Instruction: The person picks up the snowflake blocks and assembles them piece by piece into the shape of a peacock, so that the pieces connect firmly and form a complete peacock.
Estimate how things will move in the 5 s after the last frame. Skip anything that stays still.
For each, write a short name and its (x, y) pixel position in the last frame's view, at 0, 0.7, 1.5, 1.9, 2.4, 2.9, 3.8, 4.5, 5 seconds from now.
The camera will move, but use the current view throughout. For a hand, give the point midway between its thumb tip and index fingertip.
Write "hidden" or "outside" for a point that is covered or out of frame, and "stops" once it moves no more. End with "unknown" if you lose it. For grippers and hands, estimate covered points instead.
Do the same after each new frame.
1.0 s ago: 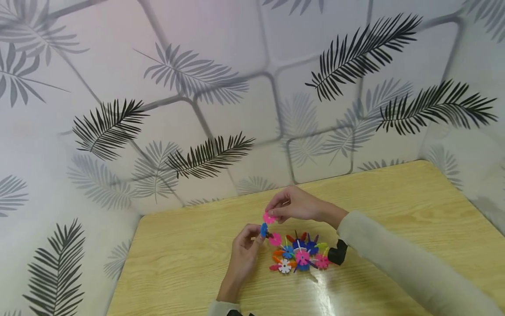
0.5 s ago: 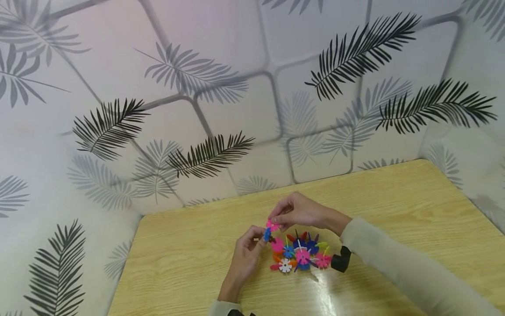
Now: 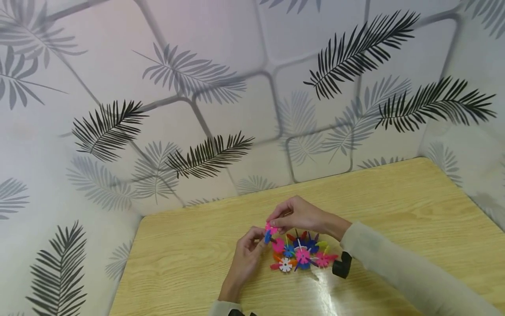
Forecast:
large multicolored snowflake block assembly: (301, 252) (301, 252) (303, 258) (304, 257) (305, 249) (309, 251) (310, 249) stops
small pink and blue snowflake block assembly: (273, 237) (269, 233) (269, 234) (267, 235) (279, 244) (294, 254) stops
left hand: (270, 230) (266, 228) (265, 229) (264, 229) (275, 236) (289, 242) stops
right hand: (270, 219) (286, 219) (291, 231) (291, 225) (296, 222) (301, 225) (306, 229) (309, 240) (312, 237)

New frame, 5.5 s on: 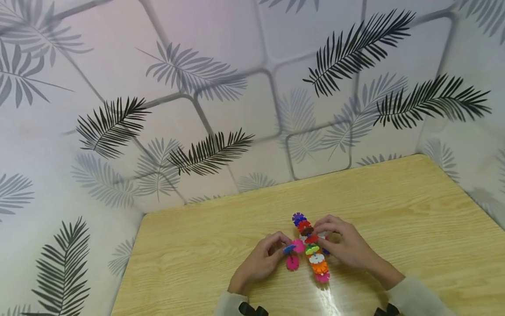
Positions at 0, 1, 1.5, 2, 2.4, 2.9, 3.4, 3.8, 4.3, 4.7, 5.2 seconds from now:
small pink and blue snowflake block assembly: (293, 254) (293, 253) (294, 247) (295, 245) (295, 246) (296, 247) (294, 246) (293, 247) (294, 251) (305, 261) (304, 260)
left hand: (290, 240) (290, 239) (286, 237) (291, 234) (290, 235) (292, 236) (291, 233) (285, 233) (289, 241) (292, 248) (268, 227)
right hand: (309, 232) (308, 233) (309, 231) (311, 230) (311, 231) (309, 232) (316, 223) (325, 226) (318, 216) (312, 207) (344, 217)

